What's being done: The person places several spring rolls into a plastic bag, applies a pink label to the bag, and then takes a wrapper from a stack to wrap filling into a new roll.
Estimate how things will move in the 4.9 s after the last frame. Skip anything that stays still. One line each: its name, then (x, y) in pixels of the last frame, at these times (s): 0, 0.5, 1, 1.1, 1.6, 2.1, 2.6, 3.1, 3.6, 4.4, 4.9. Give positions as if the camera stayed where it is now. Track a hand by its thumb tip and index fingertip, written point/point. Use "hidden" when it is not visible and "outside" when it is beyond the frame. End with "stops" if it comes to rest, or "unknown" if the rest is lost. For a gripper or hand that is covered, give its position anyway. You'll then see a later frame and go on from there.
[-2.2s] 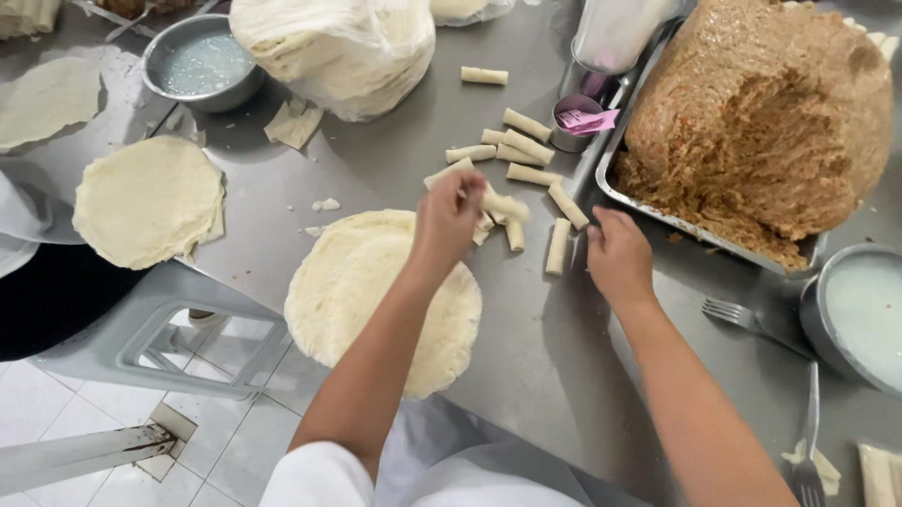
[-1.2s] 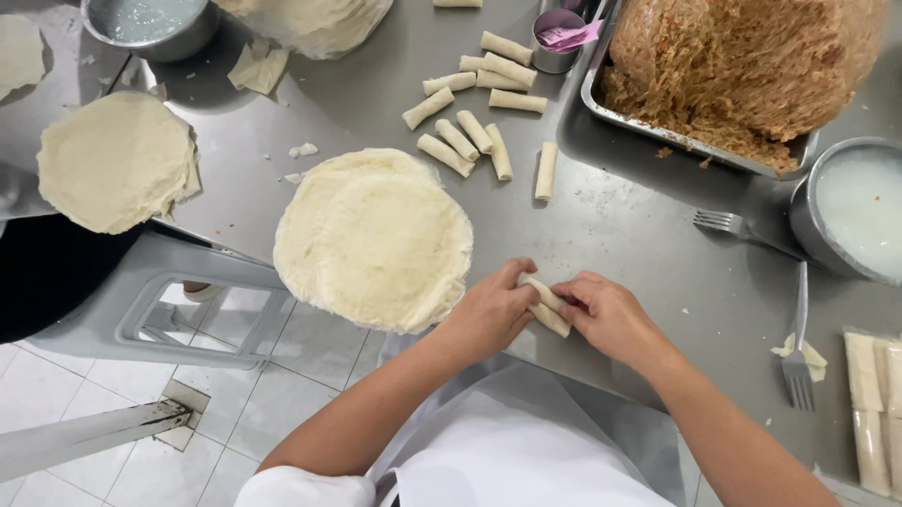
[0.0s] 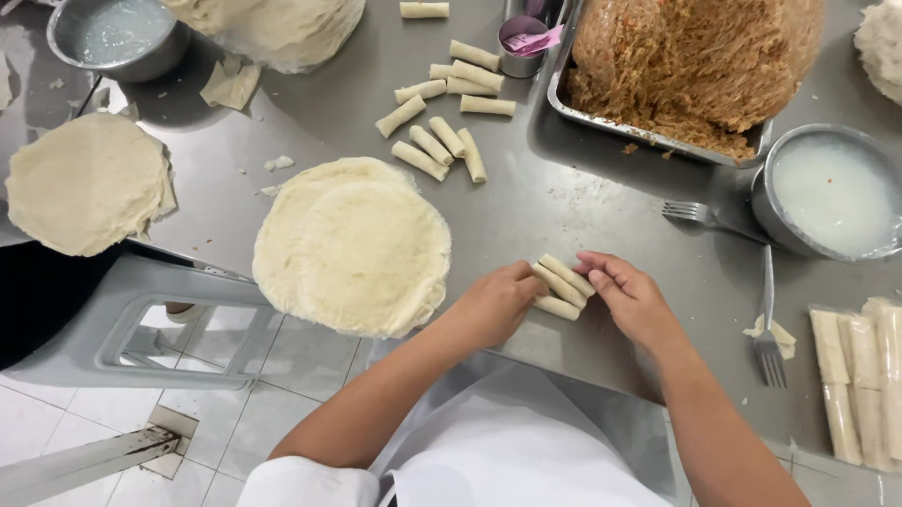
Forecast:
spring roll: (555, 306) (547, 295) (548, 298) (548, 298) (548, 298) (548, 298) (551, 298) (544, 286) (546, 283) (543, 290) (571, 321)
spring roll: (560, 286) (554, 283) (558, 287) (558, 287) (558, 287) (558, 287) (553, 283) (549, 274) (553, 272) (552, 280) (581, 311)
spring roll: (567, 273) (559, 271) (566, 276) (566, 276) (566, 276) (566, 276) (558, 270) (555, 264) (557, 264) (556, 271) (586, 302)
spring roll: (472, 155) (472, 155) (519, 210) (555, 250) (578, 287) (544, 333) (543, 311) (539, 295) (551, 290) (545, 302) (626, 456)
clear plastic bag: hidden hidden hidden hidden hidden hidden hidden hidden outside outside (522, 247)
left hand: (532, 307)/(542, 302) (525, 225)/(516, 209) (497, 227)/(503, 207) (531, 257)/(543, 241) (585, 307)/(584, 283) (516, 338)/(526, 328) (518, 309)/(520, 303) (566, 151)/(559, 128) outside (556, 55)/(567, 53) (523, 316)/(526, 318)
right hand: (597, 281)/(581, 265) (549, 313)/(566, 278) (590, 278)/(611, 232) (577, 273)/(576, 248) (576, 309)/(584, 283) (558, 355)/(562, 349) (543, 339)/(562, 279) (549, 310)/(553, 281) (550, 306)/(547, 286) (549, 320)/(542, 284) (618, 478)/(582, 434)

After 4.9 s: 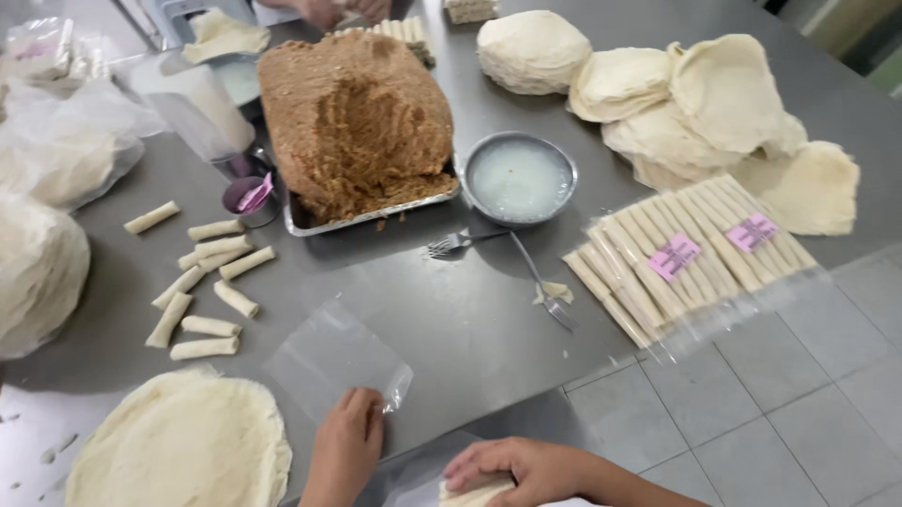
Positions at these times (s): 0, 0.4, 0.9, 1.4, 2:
spring roll: (405, 397) (433, 408) (472, 422) (401, 381) (394, 362)
spring roll: (408, 383) (437, 394) (477, 409) (409, 367) (402, 351)
spring roll: (409, 372) (438, 381) (478, 395) (418, 354) (412, 340)
spring roll: (476, 494) (458, 426) (468, 439) (388, 400) (382, 378)
clear plastic bag: (338, 363) (383, 375) (416, 374) (384, 360) (386, 353)
left hand: (376, 418)/(380, 418) (439, 435)/(440, 408) (444, 395)/(448, 397) (442, 408)/(441, 409) (442, 415)/(452, 424)
right hand: outside/(451, 497) (467, 429)/(441, 414) (479, 397)/(463, 405) (454, 374)/(442, 370) (434, 341)/(407, 336)

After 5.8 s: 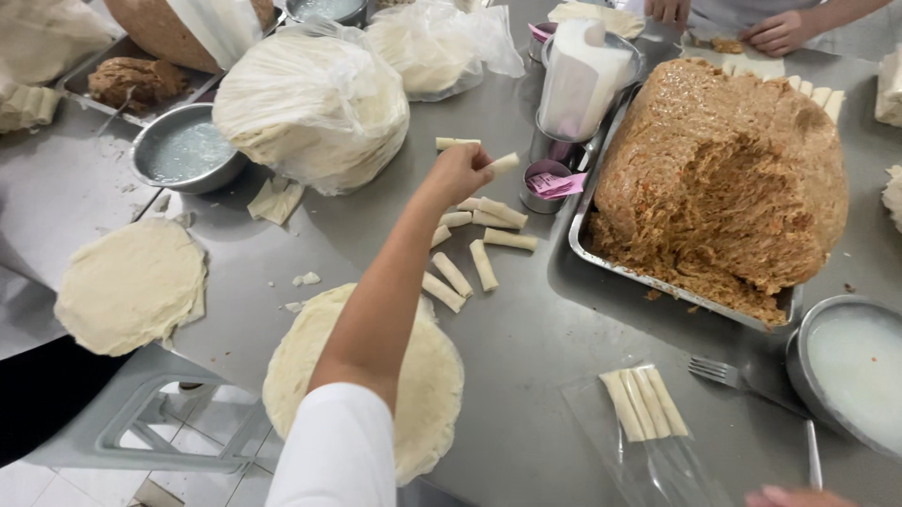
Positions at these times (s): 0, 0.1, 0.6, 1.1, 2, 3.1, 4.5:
clear plastic bag: (651, 437) (651, 437) (651, 437) (651, 437) (651, 437) (651, 437) (666, 450)
spring roll: (498, 166) (509, 184) (609, 439) (585, 443) (536, 469) (887, 372) (683, 501)
spring roll: (438, 237) (438, 237) (432, 244) (514, 420) (528, 474) (865, 369) (665, 495)
left hand: (491, 184)/(492, 177) (502, 204)/(501, 192) (421, 233)/(417, 241) (489, 433)/(503, 420) (516, 488)/(526, 445) outside/(592, 499) (648, 467)/(656, 429)
right hand: (794, 502)/(754, 473) (749, 446)/(713, 427) (649, 458)/(627, 453) (589, 475)/(586, 440) (538, 499)/(538, 463) (867, 384)/(896, 371) outside/(698, 499)

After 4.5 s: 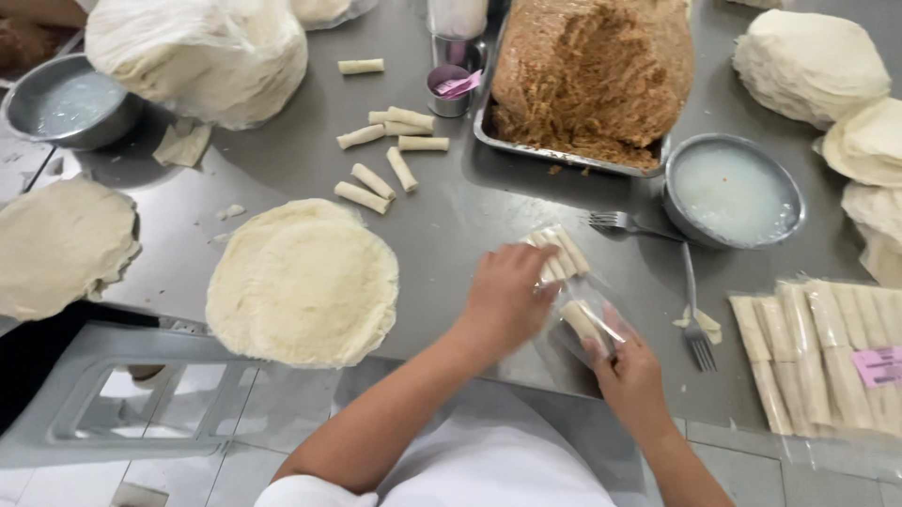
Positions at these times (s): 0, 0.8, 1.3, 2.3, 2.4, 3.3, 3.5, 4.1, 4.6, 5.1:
spring roll: (551, 259) (551, 259) (551, 259) (541, 314) (545, 319) (563, 246) stops
spring roll: (562, 255) (562, 255) (562, 255) (553, 309) (556, 313) (575, 244) stops
spring roll: (574, 251) (574, 251) (574, 251) (566, 308) (566, 306) (586, 242) stops
spring roll: (535, 261) (535, 261) (535, 261) (532, 324) (534, 331) (550, 248) stops
clear plastic bag: (575, 289) (563, 291) (559, 295) (556, 350) (556, 353) (560, 285) stops
spring roll: (592, 324) (552, 304) (535, 278) (519, 334) (520, 338) (532, 248) stops
spring roll: (581, 328) (539, 308) (521, 283) (504, 340) (506, 341) (512, 250) stops
spring roll: (402, 169) (402, 169) (402, 169) (402, 169) (402, 169) (419, 173) (424, 174) (496, 315) (496, 349) (521, 318)
left hand: (555, 295)/(557, 261) (476, 279)/(487, 256) (593, 363)/(596, 345) (542, 313)/(542, 272) (548, 318)/(563, 278) (415, 172)/(401, 160) (429, 179)/(426, 195) (505, 324)/(480, 323) (485, 356)/(495, 329) (401, 183)/(366, 191)
right hand: (589, 354)/(606, 323) (544, 348)/(562, 306) (572, 343)/(570, 319) (540, 400)/(538, 397) (535, 379)/(535, 384) (593, 412)/(571, 378) (600, 381)/(579, 356) (516, 347)/(510, 333) (521, 362)/(501, 374) (535, 338)/(513, 331)

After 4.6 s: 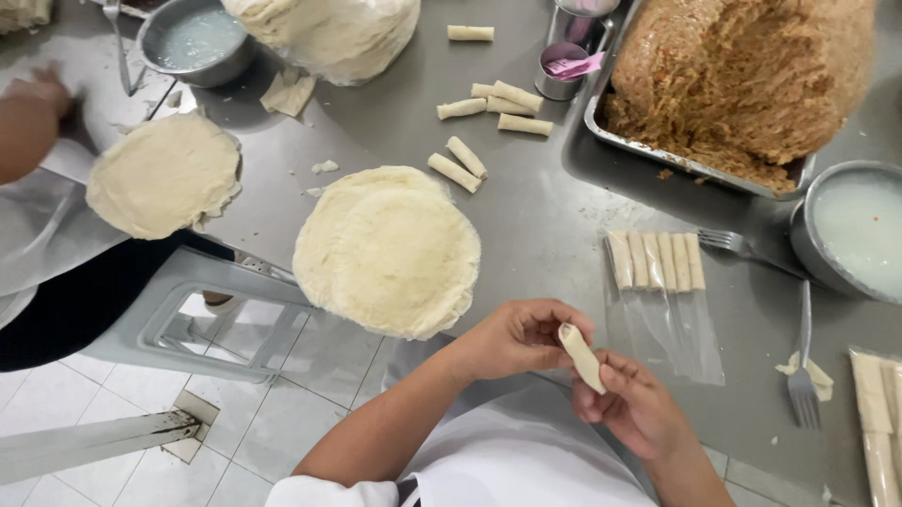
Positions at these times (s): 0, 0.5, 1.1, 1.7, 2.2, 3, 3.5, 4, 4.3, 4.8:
spring roll: (581, 358) (608, 330) (596, 306) (548, 315) (544, 320) (560, 304) (560, 304) (554, 298) (548, 296) (604, 374)
spring roll: (467, 156) (466, 154) (533, 330) (541, 336) (537, 331) (546, 313) (546, 313) (545, 311) (541, 305) (594, 386)
spring roll: (454, 172) (454, 172) (454, 172) (454, 172) (454, 172) (573, 275) (569, 285) (563, 290) (555, 290) (603, 366)
left hand: (574, 365)/(590, 339) (501, 165)/(464, 168) (518, 313)/(532, 314) (523, 340)/(525, 326) (525, 335)/(546, 299) (574, 303)/(577, 266) (546, 272)/(562, 271) (531, 317)/(555, 275) (525, 313)/(550, 277) (569, 395)/(593, 363)
right hand: (601, 375)/(576, 382) (621, 354)/(596, 340) (600, 332)/(602, 307) (556, 343)/(553, 325) (536, 349)/(549, 326) (583, 285)/(596, 269) (586, 314)/(586, 301) (590, 317)/(581, 306) (539, 326)/(552, 289) (585, 407)/(593, 360)

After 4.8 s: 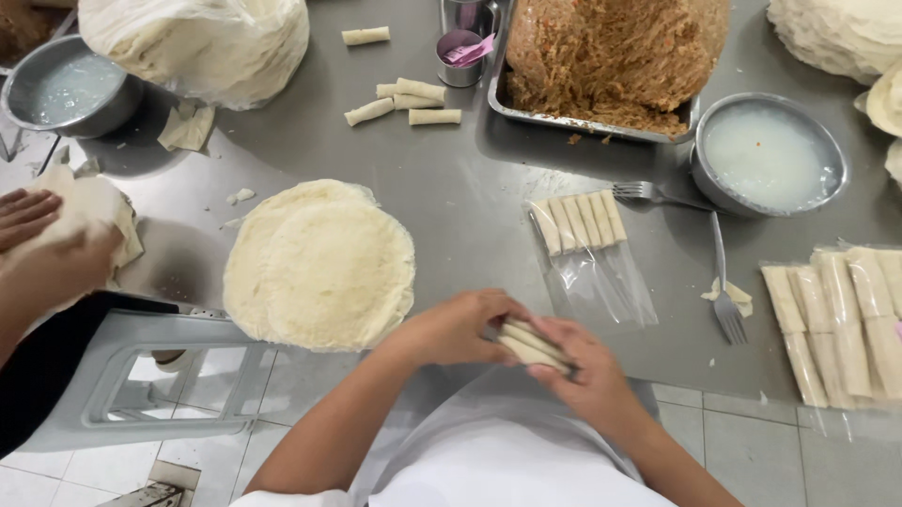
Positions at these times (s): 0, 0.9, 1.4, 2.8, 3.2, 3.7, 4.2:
clear plastic bag: (591, 258) (611, 286) (604, 283) (604, 286) stops
spring roll: (533, 342) (659, 330) (647, 302) hidden hidden hidden hidden
spring roll: (528, 355) (648, 339) (635, 310) hidden hidden hidden hidden
spring roll: (540, 334) (670, 324) (659, 297) hidden (654, 293) stops
left hand: (514, 370)/(532, 333) (613, 382)/(629, 383) (602, 334)/(609, 335) (670, 326)/(691, 295) (651, 322)/(659, 266) (650, 250)/(640, 253) (657, 275)/(640, 260)
right hand: (536, 378)/(535, 330) (651, 360)/(697, 328) (647, 330)/(718, 297) (690, 338)/(686, 339) (651, 384)/(640, 367) (624, 351)/(616, 316) (611, 340)/(605, 314)

